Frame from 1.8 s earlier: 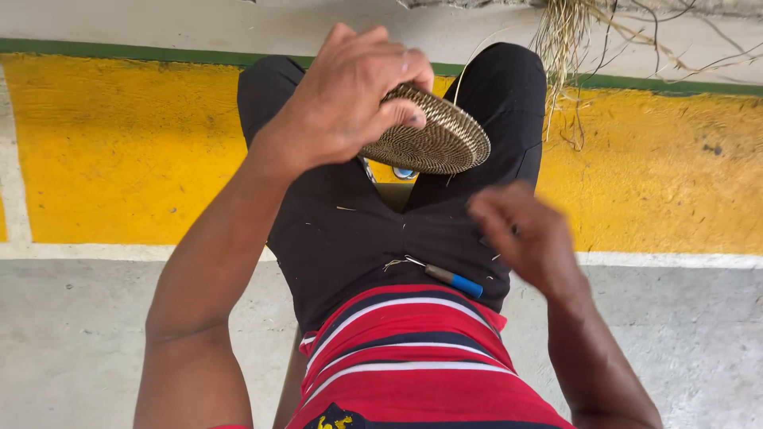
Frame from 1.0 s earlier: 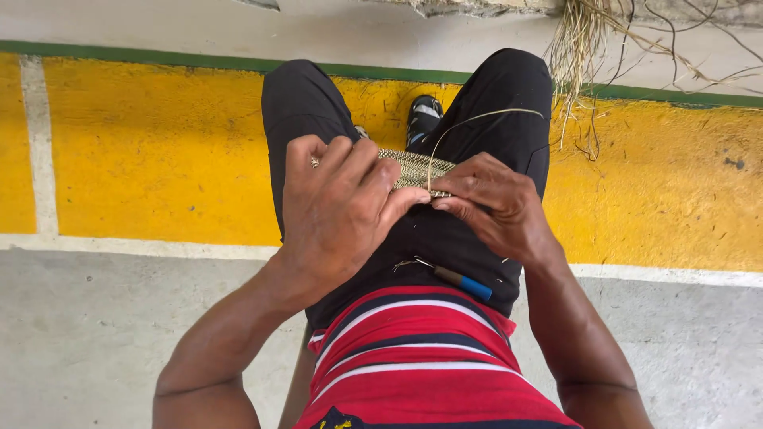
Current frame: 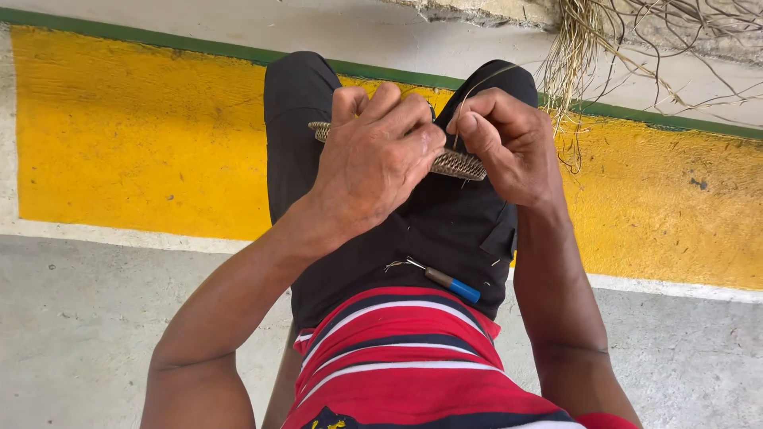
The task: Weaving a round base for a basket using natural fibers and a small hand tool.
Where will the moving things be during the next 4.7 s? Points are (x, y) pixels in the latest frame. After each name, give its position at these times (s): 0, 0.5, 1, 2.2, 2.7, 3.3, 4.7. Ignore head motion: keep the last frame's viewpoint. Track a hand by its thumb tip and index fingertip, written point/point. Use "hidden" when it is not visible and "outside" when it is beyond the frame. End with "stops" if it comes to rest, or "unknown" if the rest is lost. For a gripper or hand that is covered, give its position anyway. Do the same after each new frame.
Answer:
round woven basket base: (399, 153) (401, 145) (395, 141) (409, 150) (427, 144) (423, 135) (410, 142)
short pale fiber strand: (467, 95) (493, 83) (502, 129) (452, 168) (440, 114) hidden (474, 118)
left hand: (438, 149)/(436, 143) (440, 140)/(444, 127) (433, 130)/(458, 112) (419, 147)/(457, 134) (432, 130)/(439, 120) (415, 124)/(446, 109) (416, 123)/(452, 110)
right hand: (464, 115)/(455, 123) (492, 124)/(488, 140) (471, 168)/(484, 159) (447, 128)/(440, 121) (445, 95)/(438, 95) (490, 127)/(484, 131) (446, 136)/(462, 124)

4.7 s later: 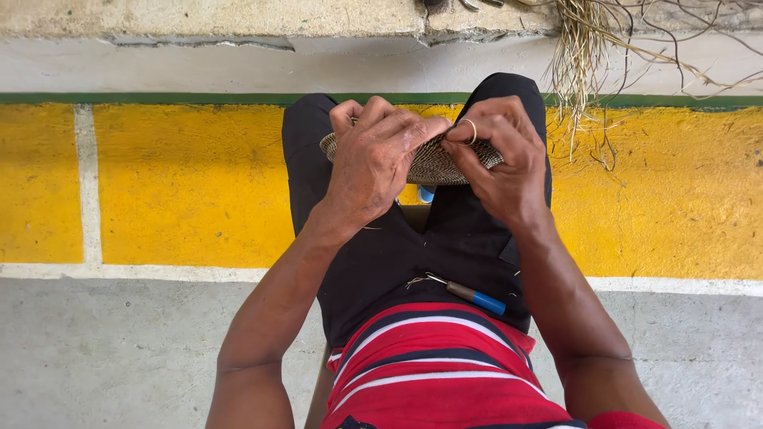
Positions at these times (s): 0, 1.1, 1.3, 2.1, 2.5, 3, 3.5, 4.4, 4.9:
round woven basket base: (414, 156) (429, 150) (432, 149) (415, 152) (412, 154) (420, 154) (425, 152) (415, 148) (407, 151)
short pale fiber strand: (471, 126) (430, 110) (435, 115) (453, 130) (461, 117) (443, 141) (433, 86) (466, 139) (443, 111)
left hand: (417, 138)/(446, 121) (426, 121)/(428, 113) (434, 118)/(437, 114) (414, 123)/(442, 107) (418, 127)/(441, 109) (421, 135)/(447, 125) (423, 124)/(429, 111) (416, 120)/(438, 105) (417, 125)/(438, 103)
right hand: (448, 147)/(460, 133) (446, 82)/(429, 70) (428, 60)/(456, 84) (455, 154)/(459, 146) (450, 145)/(455, 128) (460, 123)/(448, 112) (459, 62)/(449, 52) (468, 122)/(447, 120) (450, 126)/(460, 116)

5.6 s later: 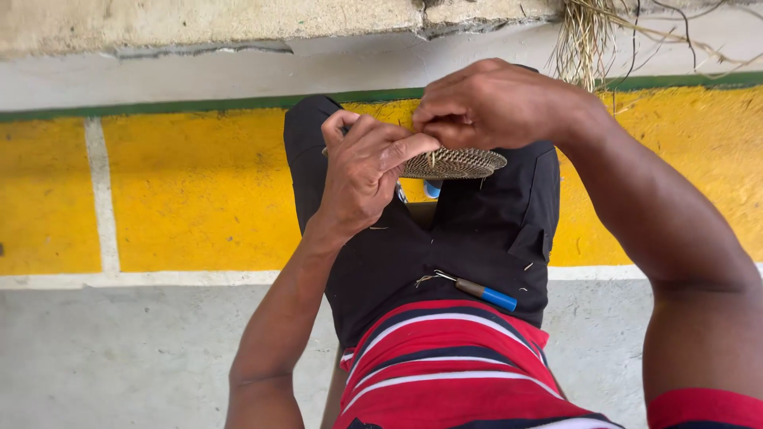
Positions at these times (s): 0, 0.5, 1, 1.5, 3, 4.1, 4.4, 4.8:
round woven basket base: (416, 161) (425, 162) (407, 184) (403, 199) (400, 162) (405, 170) (405, 166) (410, 165)
short pale fiber strand: (430, 157) (421, 168) (411, 180) (431, 179) (457, 151) (449, 134) (447, 129) (453, 132)
left hand: (408, 153)/(436, 141) (416, 141)/(415, 137) (390, 207)/(387, 188) (401, 216)/(399, 200) (430, 147)/(454, 133) (422, 169)/(450, 156) (424, 167)/(443, 148) (431, 152)/(431, 145)
right hand: (432, 131)/(422, 127) (413, 102)/(444, 102) (473, 189)/(466, 173) (467, 224)/(462, 207) (459, 160)/(470, 159) (453, 156)/(437, 141) (458, 107)/(451, 104) (449, 130)/(466, 135)

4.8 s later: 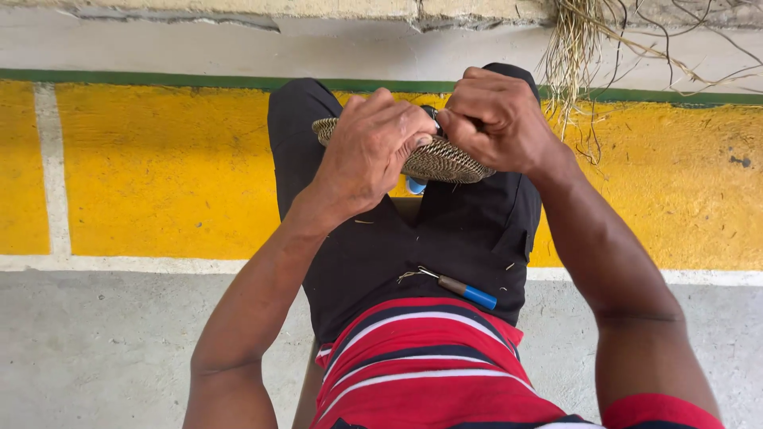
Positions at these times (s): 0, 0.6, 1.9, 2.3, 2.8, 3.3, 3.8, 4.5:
short pale fiber strand: (449, 120) (460, 126) hidden hidden (418, 119) hidden hidden hidden
left hand: (428, 138)/(429, 131) (422, 129)/(452, 118) (430, 130)/(456, 114) (415, 143)/(448, 131) (417, 128)/(422, 109) (420, 140)/(413, 133) (406, 127)/(433, 105) (398, 117)/(403, 101)
right hand: (446, 116)/(463, 123) (474, 114)/(482, 129) (444, 140)/(465, 124) (455, 133)/(440, 109) (431, 110)/(419, 106) (423, 126)/(432, 127) (430, 137)/(430, 117) (424, 132)/(416, 115)

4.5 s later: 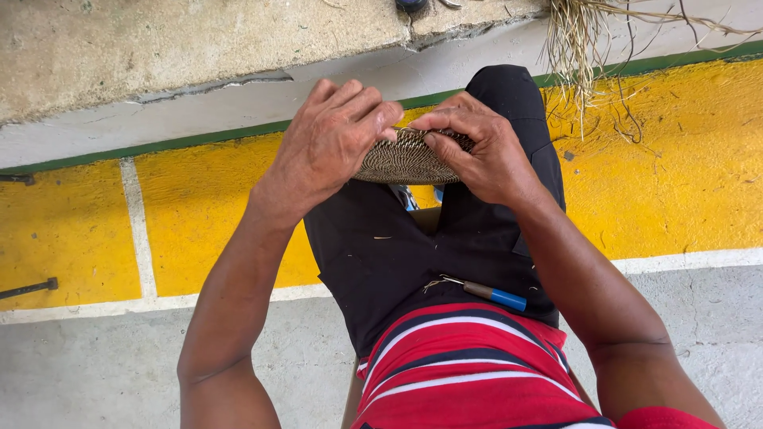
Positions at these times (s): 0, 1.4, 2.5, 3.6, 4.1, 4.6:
round woven basket base: (405, 157) (408, 146) (404, 202) (397, 158) (398, 137) (403, 143)
blue-handled awl: (491, 293) (491, 293) (491, 293) (491, 293) (477, 290) (454, 159)
left hand: (394, 131)/(398, 116) (396, 120)/(401, 101) (386, 220)/(406, 218) (396, 125)/(396, 125) (400, 99)/(396, 97) (404, 111)/(404, 107)
right hand: (428, 139)/(417, 125) (427, 119)/(421, 104) (463, 215)/(439, 209) (428, 156)/(426, 147) (488, 298)/(481, 278) (453, 164)/(449, 129)

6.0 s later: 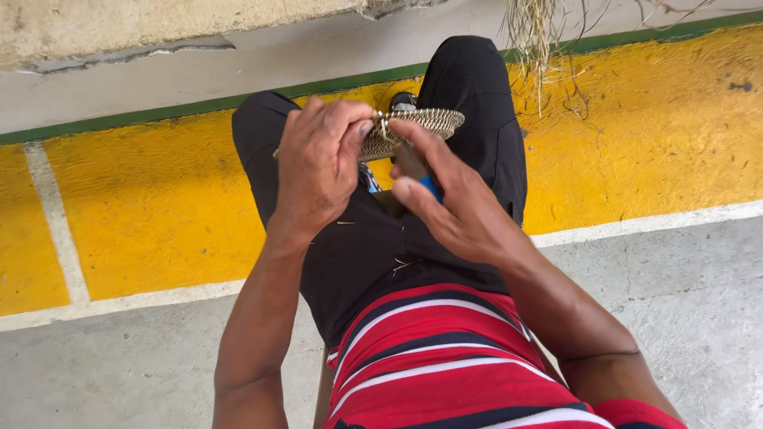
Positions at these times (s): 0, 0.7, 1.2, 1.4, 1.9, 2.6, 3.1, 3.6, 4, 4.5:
round woven basket base: (372, 133) (381, 176) (393, 193) (392, 188) (394, 184) (390, 179) (390, 178) (384, 172) (355, 174) (355, 174)
blue-handled awl: (415, 170) (390, 82) (404, 102) (404, 98) (406, 95) (407, 90) (404, 83) (392, 64) (362, 56) (362, 56)
wooden-handled knife: hidden outside outside outside hidden hidden outside outside (424, 82) (509, 276)
long pale fiber strand: hidden hidden hidden hidden hidden hidden hidden hidden (348, 50) (407, 182)
left hand: (366, 118)/(366, 111) (356, 94)/(358, 100) (361, 106)/(365, 109) (355, 106)/(364, 105) (355, 100)/(365, 106) (353, 99)/(362, 101) (353, 92)/(360, 97) (341, 81)/(344, 75) (363, 80)/(368, 70) (321, 72)/(328, 78)
right hand: (406, 180)/(401, 120) (461, 28)/(457, 32) outside outside outside outside outside unknown

